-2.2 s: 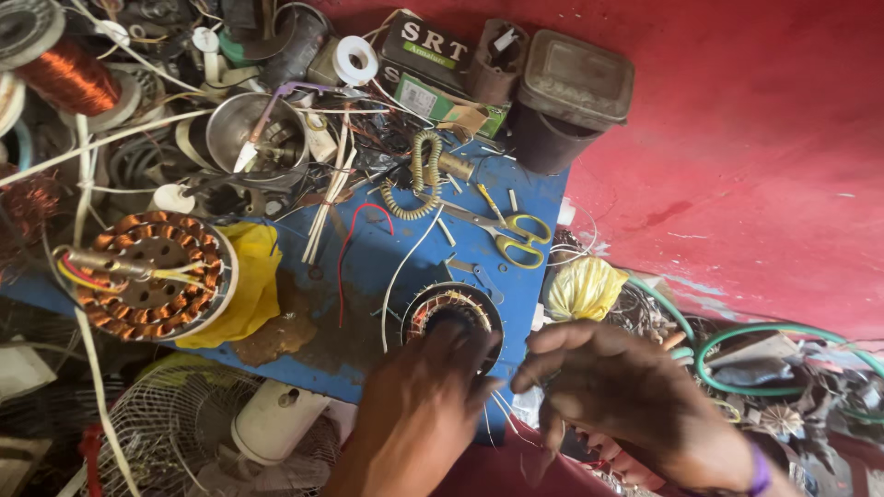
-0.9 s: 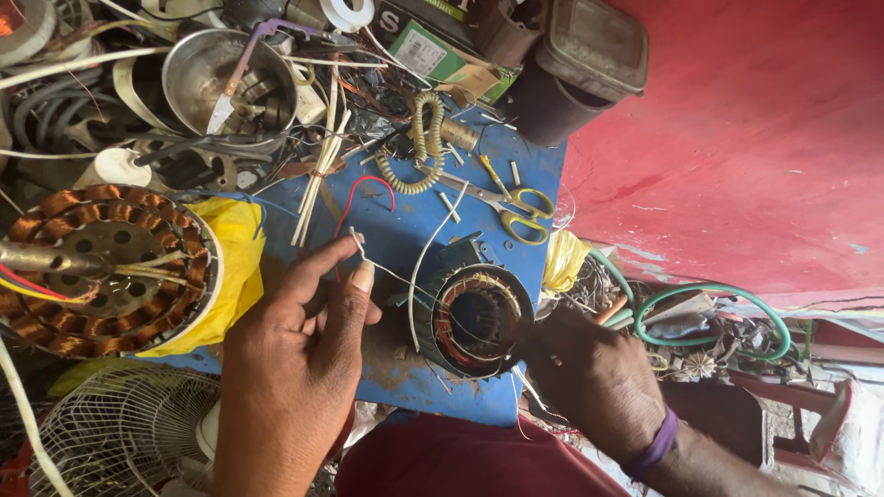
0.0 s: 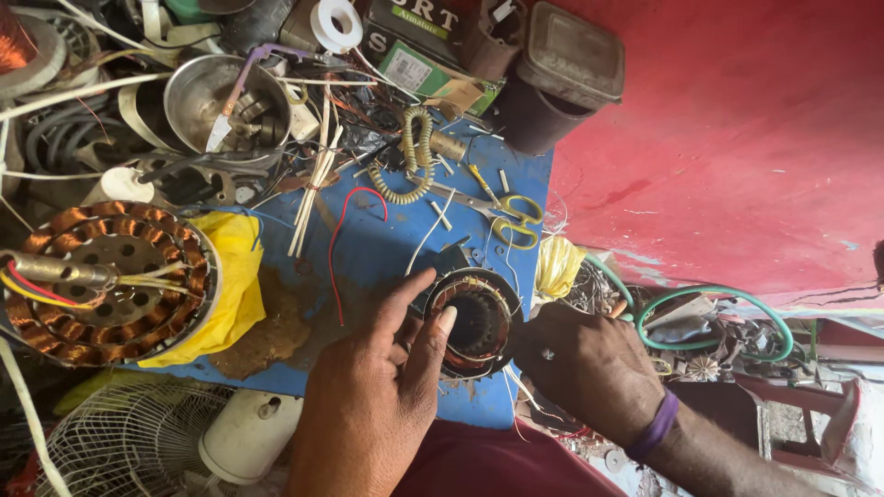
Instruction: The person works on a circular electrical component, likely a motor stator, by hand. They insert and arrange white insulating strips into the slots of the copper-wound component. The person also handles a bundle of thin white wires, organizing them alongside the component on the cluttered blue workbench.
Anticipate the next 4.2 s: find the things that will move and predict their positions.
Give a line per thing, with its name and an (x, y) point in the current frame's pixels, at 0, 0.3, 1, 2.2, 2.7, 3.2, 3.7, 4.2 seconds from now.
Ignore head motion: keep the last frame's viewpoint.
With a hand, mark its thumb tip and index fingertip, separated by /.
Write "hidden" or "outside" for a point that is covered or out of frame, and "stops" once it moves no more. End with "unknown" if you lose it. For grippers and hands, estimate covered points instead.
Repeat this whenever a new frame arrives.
left hand: (454, 317)/(429, 270) (445, 318)/(421, 273) (450, 325)/(438, 281) (499, 369)/(497, 363) (484, 352)/(484, 335) (480, 351)/(480, 336) (506, 382)/(498, 362) (468, 356)/(473, 351)
right hand: (523, 347)/(531, 343) (509, 346)/(523, 340) (509, 343)/(516, 335) (519, 313)/(512, 327) (536, 348)/(525, 330) (519, 341)/(510, 362) (543, 346)/(519, 338) (488, 320)/(497, 319)

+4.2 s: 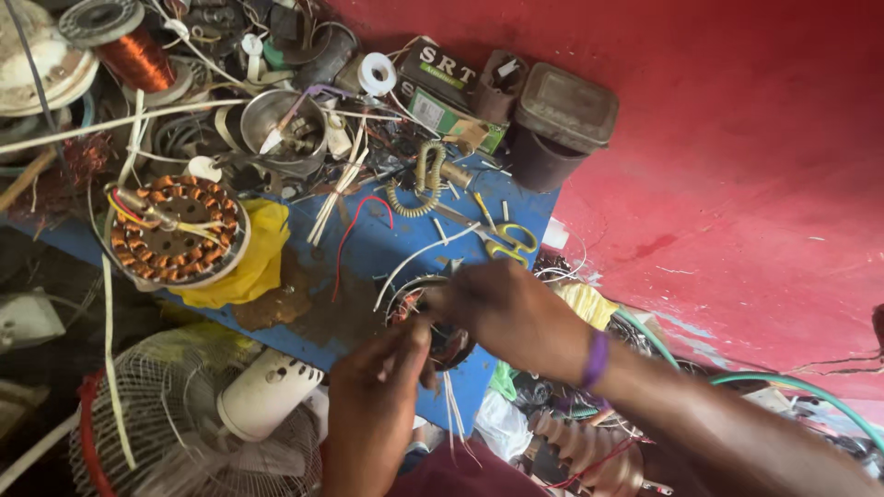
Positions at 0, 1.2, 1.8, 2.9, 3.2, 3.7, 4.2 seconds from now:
small copper-wound motor stator in dark housing: (428, 318) (428, 337) (427, 333) (417, 310) (420, 304) (415, 301) (420, 308)
thin white binding thread: hidden (425, 322) (424, 320) (430, 290) (429, 282) (401, 304) (405, 294)
left hand: (422, 334)/(436, 338) (409, 448)/(392, 406) (445, 401)/(377, 359) (431, 356)/(418, 345) (428, 324)/(424, 326) (431, 333)/(424, 372) (375, 327)/(403, 337)
right hand: (430, 299)/(449, 307) (479, 356)/(479, 347) (473, 346)/(479, 334) (449, 318)/(447, 326) (460, 313)/(463, 332) (441, 342)/(450, 342) (422, 350)/(430, 311)

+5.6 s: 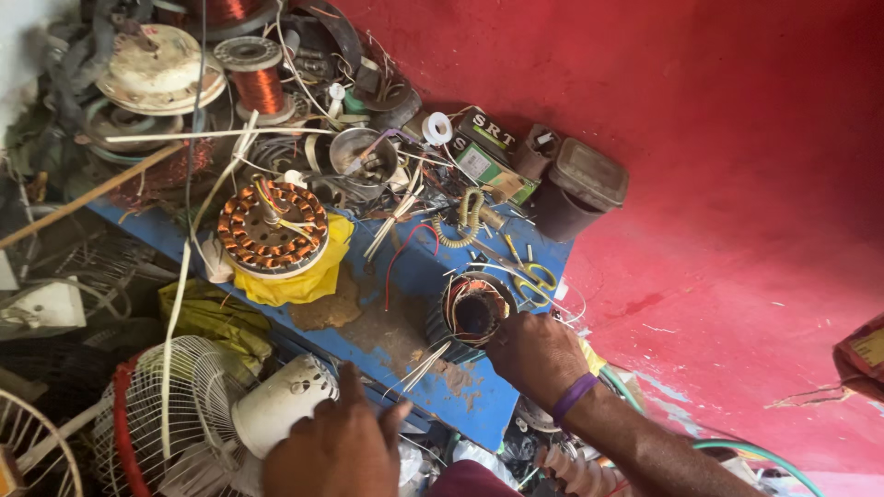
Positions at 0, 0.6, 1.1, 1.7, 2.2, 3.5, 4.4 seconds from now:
small copper-wound motor stator in dark housing: (474, 312) (475, 316) (475, 319) (470, 312) (480, 307) (492, 315) (497, 314)
left hand: (402, 413)/(338, 366) (331, 397)/(256, 357) (406, 410)/(360, 364) (490, 349)/(477, 357) (489, 344)/(480, 348) (490, 293)/(483, 308) (515, 299)/(512, 315)
right hand: (495, 339)/(509, 344) (495, 327)/(512, 344) (499, 336)/(506, 332) (493, 330)/(501, 341) (518, 333)/(508, 324) (519, 339)/(518, 333) (524, 225)/(511, 242)

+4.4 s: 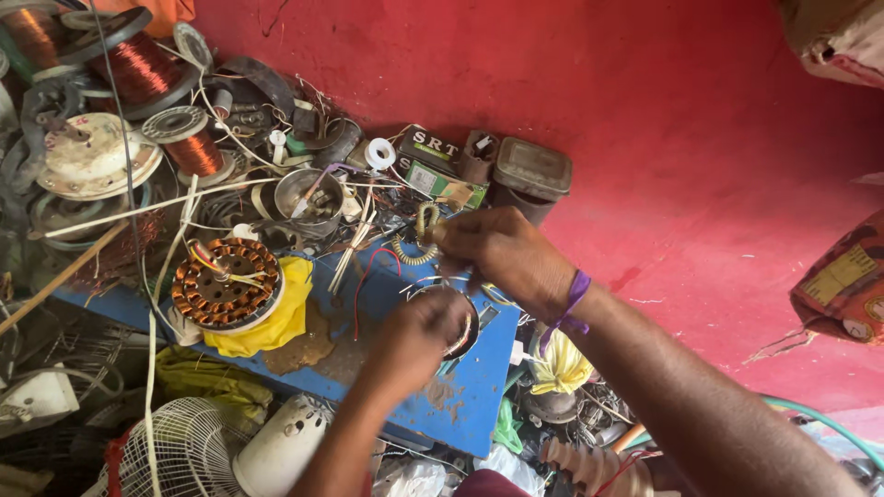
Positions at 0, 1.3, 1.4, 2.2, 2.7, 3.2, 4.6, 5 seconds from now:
small copper-wound motor stator in dark housing: (446, 323) (434, 322) (438, 322) (428, 318) (439, 323) (439, 325) (450, 309) (450, 309)
thin white binding thread: hidden (417, 335) (412, 338) (370, 356) (375, 361) (376, 365) hidden hidden
left hand: (460, 305)/(462, 321) (457, 376)/(379, 293) (468, 375)/(388, 288) (461, 361)/(398, 291) (465, 365)/(403, 294) (466, 363)/(404, 295) (456, 346)/(457, 360) (470, 375)/(456, 351)
right hand: (443, 234)/(439, 252) (477, 344)/(479, 341) (478, 346)/(484, 347) (493, 320)/(496, 311) (488, 341)/(484, 328) (484, 337)/(493, 335) (478, 357)/(473, 336) (450, 310)/(453, 334)

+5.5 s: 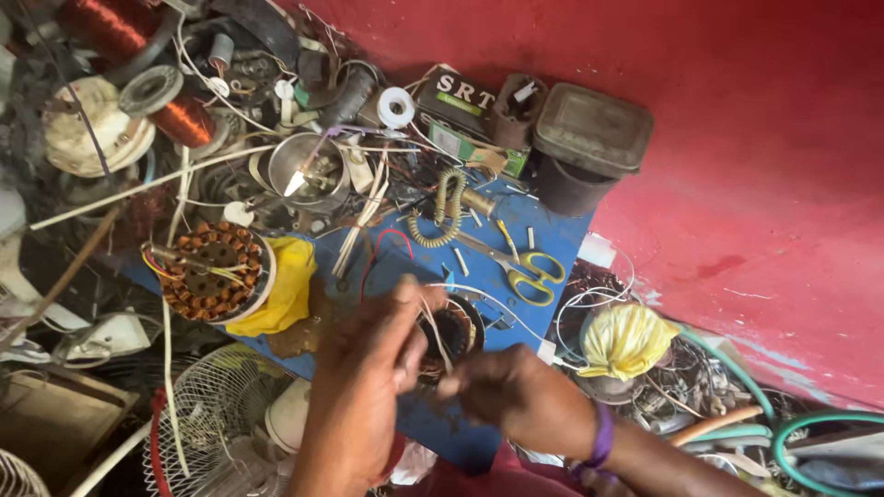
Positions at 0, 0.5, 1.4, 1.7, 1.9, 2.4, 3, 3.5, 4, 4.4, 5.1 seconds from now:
small copper-wound motor stator in dark housing: (445, 338) (431, 339) (468, 331) (461, 331) (461, 333) (424, 324) (451, 330) (446, 329) (441, 331) (450, 333) (443, 327)
thin white binding thread: (435, 335) (328, 284) (394, 324) (385, 333) (365, 346) (380, 299) (385, 322) (382, 330) (375, 328) (424, 336) (423, 326)
left hand: (402, 294)/(426, 303) (100, 285)/(138, 252) (387, 389)/(373, 334) (411, 392)/(399, 343) (435, 391)/(425, 355) (374, 320)/(391, 325) (317, 397)/(295, 424) (426, 424)/(411, 376) (464, 401)/(456, 379) (472, 405)/(475, 348) (441, 390)/(458, 363)
right hand: (445, 382)/(437, 388) (445, 333)/(442, 319) (505, 326)/(514, 338) (498, 364)/(499, 344) (516, 352)/(505, 336) (486, 320)/(489, 288) (509, 354)/(503, 333) (498, 354)/(493, 337) (473, 331)/(483, 312) (490, 328)/(494, 312) (491, 329)/(473, 349)

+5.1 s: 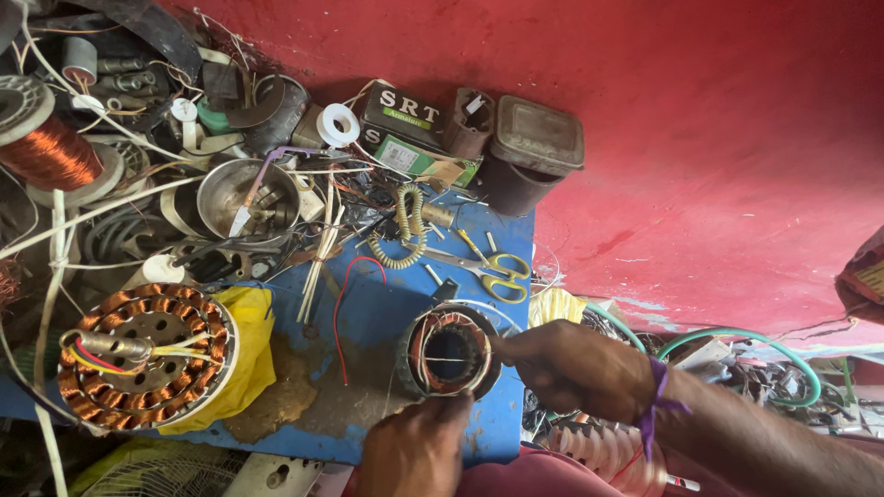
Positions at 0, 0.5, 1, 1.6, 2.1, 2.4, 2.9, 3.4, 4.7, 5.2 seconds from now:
small copper-wound motor stator in dark housing: (450, 353) (434, 348) (439, 343) (432, 344) (427, 346) (424, 347) (441, 347) (438, 354) stops
thin white binding thread: (431, 359) (427, 348) (418, 357) (386, 389) (98, 229) (215, 158) (349, 390) (313, 385) (294, 376) (279, 309)
left hand: (452, 422)/(463, 388) (436, 408)/(434, 368) (432, 371)/(453, 412) (360, 255)/(471, 284) (290, 270)/(404, 264) (127, 155)/(243, 170) (359, 427)/(301, 471) (415, 442)/(341, 405) (453, 338)/(469, 365) (218, 337)/(269, 312)
right hand: (507, 342)/(490, 367) (497, 340)/(474, 372) (486, 369)/(481, 350) (438, 393)/(428, 346) (455, 391)/(456, 369) (466, 381)/(471, 370) (480, 378)/(493, 370) (481, 351)/(490, 344) (499, 386)/(498, 372) (472, 374)/(479, 366)

